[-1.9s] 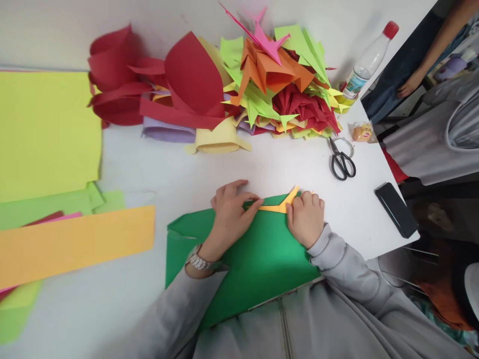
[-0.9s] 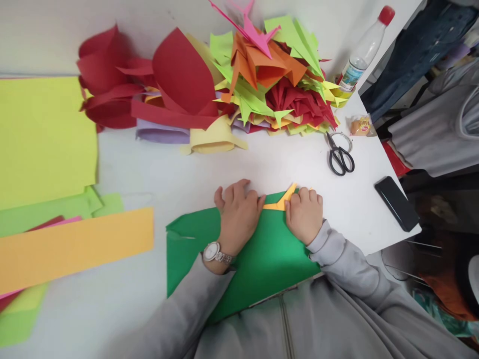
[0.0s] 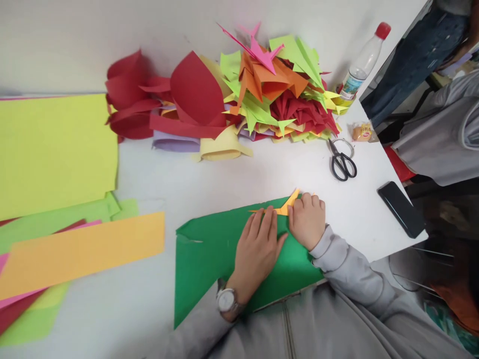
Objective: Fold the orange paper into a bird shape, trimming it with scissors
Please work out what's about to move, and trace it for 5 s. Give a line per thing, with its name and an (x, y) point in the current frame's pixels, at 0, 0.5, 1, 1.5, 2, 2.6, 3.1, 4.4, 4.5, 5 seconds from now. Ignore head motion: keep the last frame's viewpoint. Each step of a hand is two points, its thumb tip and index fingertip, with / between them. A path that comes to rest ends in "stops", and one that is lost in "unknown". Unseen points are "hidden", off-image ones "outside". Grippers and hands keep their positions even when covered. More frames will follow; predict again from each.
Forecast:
left hand: (283, 232)/(275, 211) (285, 234)/(275, 213) (283, 234)/(274, 214) (283, 235)/(274, 214) (284, 235)/(273, 213) (284, 235)/(280, 214) (289, 236)/(284, 213) (292, 242)/(290, 218) (292, 242)/(290, 218) (292, 239)/(289, 214)

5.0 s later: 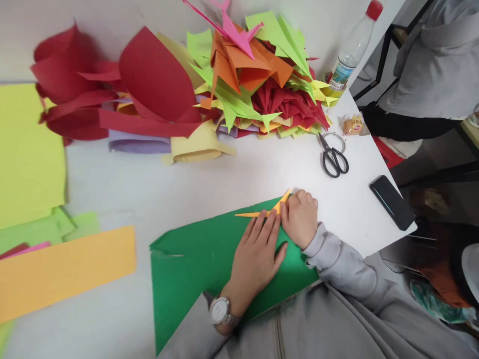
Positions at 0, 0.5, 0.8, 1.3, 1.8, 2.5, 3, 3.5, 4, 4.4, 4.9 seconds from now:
orange origami bird: (276, 207) (279, 209) (281, 209) (280, 207) (280, 208) (280, 208) (277, 213) (245, 202) (248, 200) (237, 208) (241, 208)
left hand: (284, 243)/(280, 216) (283, 241)/(280, 219) (284, 240)/(280, 218) (283, 240)/(281, 218) (283, 240)/(280, 217) (274, 222)/(278, 217) (272, 214)/(273, 213) (232, 200)/(245, 207) (229, 200)/(248, 211) (220, 209)/(226, 209) (232, 207)/(234, 218)
right hand: (282, 203)/(286, 206) (285, 196)/(290, 198) (294, 188)/(299, 191) (284, 209)/(296, 205) (285, 211)/(294, 205) (286, 215)/(281, 214) (279, 216)/(284, 216) (243, 207)/(262, 206) (256, 199)/(262, 209) (257, 203)/(264, 213) (259, 206)/(258, 211)

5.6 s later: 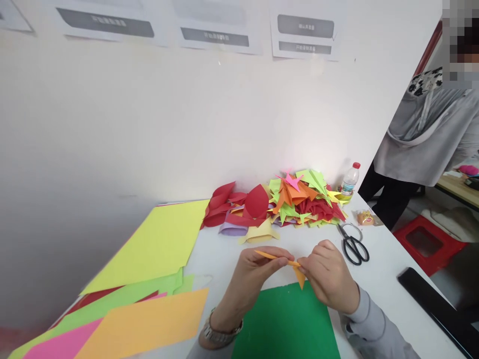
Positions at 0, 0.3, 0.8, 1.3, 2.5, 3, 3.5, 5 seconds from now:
left hand: (288, 258)/(290, 260) (282, 253)/(290, 258) (267, 244)/(278, 244) (263, 241)/(270, 235) (270, 243)/(278, 254) (257, 238)/(266, 233) (282, 253)/(286, 261) (273, 249)/(272, 252)

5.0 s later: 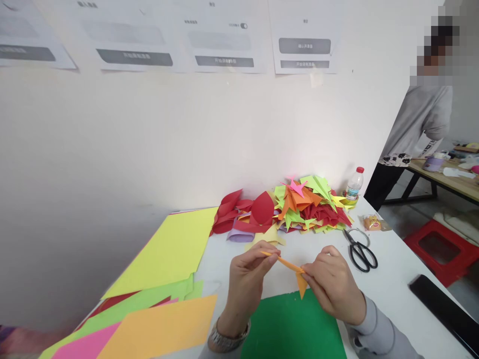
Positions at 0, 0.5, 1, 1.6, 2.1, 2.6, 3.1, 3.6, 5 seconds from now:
orange origami bird: (297, 270) (299, 269) (295, 261) (297, 268) (300, 281) (303, 275) (295, 272) (294, 267) (287, 265)
left hand: (278, 254)/(277, 257) (259, 249)/(262, 248) (292, 256)/(290, 253) (293, 258)/(292, 259) (305, 271)/(302, 279) (282, 249)/(287, 253) (293, 263)/(290, 262) (301, 272)/(296, 262) (293, 260)/(288, 263)
right hand: (309, 272)/(301, 275) (309, 270)/(303, 273) (306, 265)/(300, 263) (304, 270)/(299, 274) (305, 275)/(304, 285) (304, 268)/(304, 279) (311, 257)/(298, 272) (302, 268)/(301, 278) (297, 274)/(297, 291)

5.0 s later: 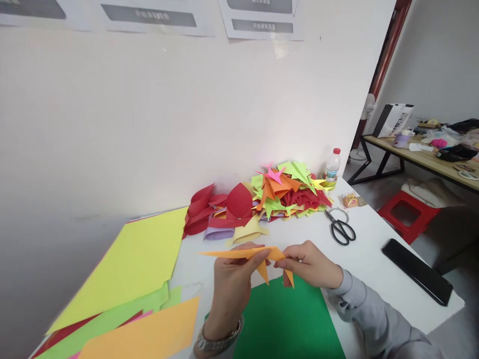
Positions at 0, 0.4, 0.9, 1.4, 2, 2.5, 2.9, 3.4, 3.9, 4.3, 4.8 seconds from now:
orange origami bird: (265, 255) (256, 248) (257, 249) (266, 253) (254, 249) (253, 248) (256, 248) (254, 247) (252, 246) (250, 248) (247, 251)
left hand: (270, 250)/(266, 253) (257, 242)/(253, 242) (266, 240)/(263, 243) (286, 258)/(283, 249) (267, 249)/(269, 242) (267, 247)/(269, 240) (278, 249)/(279, 242) (281, 247)/(281, 245) (274, 246)/(271, 242) (274, 244)/(272, 244) (269, 244)/(268, 247)
right hand: (275, 263)/(279, 277) (279, 259)/(270, 264) (285, 254)/(268, 249) (287, 247)/(281, 252) (300, 240)/(290, 231) (297, 242)/(293, 245) (294, 242)/(291, 246) (292, 261)/(281, 261) (289, 268)/(279, 266) (283, 270)/(277, 267) (300, 256)/(293, 262)

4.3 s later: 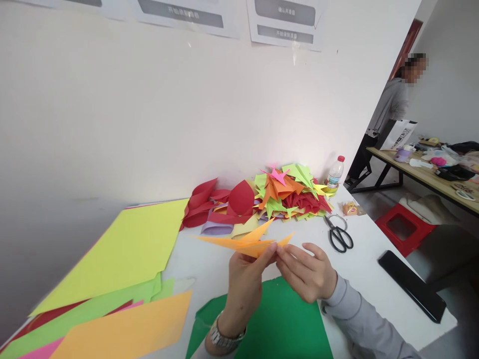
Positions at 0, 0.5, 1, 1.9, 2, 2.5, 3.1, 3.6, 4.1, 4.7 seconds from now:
orange origami bird: (253, 245) (250, 248) (256, 253) (258, 253) (258, 253) (257, 254) (255, 250) (260, 255) (255, 248) (256, 262)
left hand: (277, 244)/(274, 244) (272, 243)/(270, 247) (282, 250)/(278, 252) (284, 253)/(276, 256) (283, 251)/(276, 252) (283, 252)/(276, 248) (278, 245)/(274, 242) (282, 252)/(274, 242) (277, 245)/(276, 247) (284, 255)/(277, 259)
right hand: (284, 271)/(278, 267) (303, 257)/(295, 264) (288, 249)/(287, 262) (290, 253)/(291, 264) (290, 253)/(292, 264) (293, 244)/(288, 247) (286, 252)/(287, 253) (288, 246)/(293, 251) (299, 252)/(285, 247) (292, 253)/(287, 253)

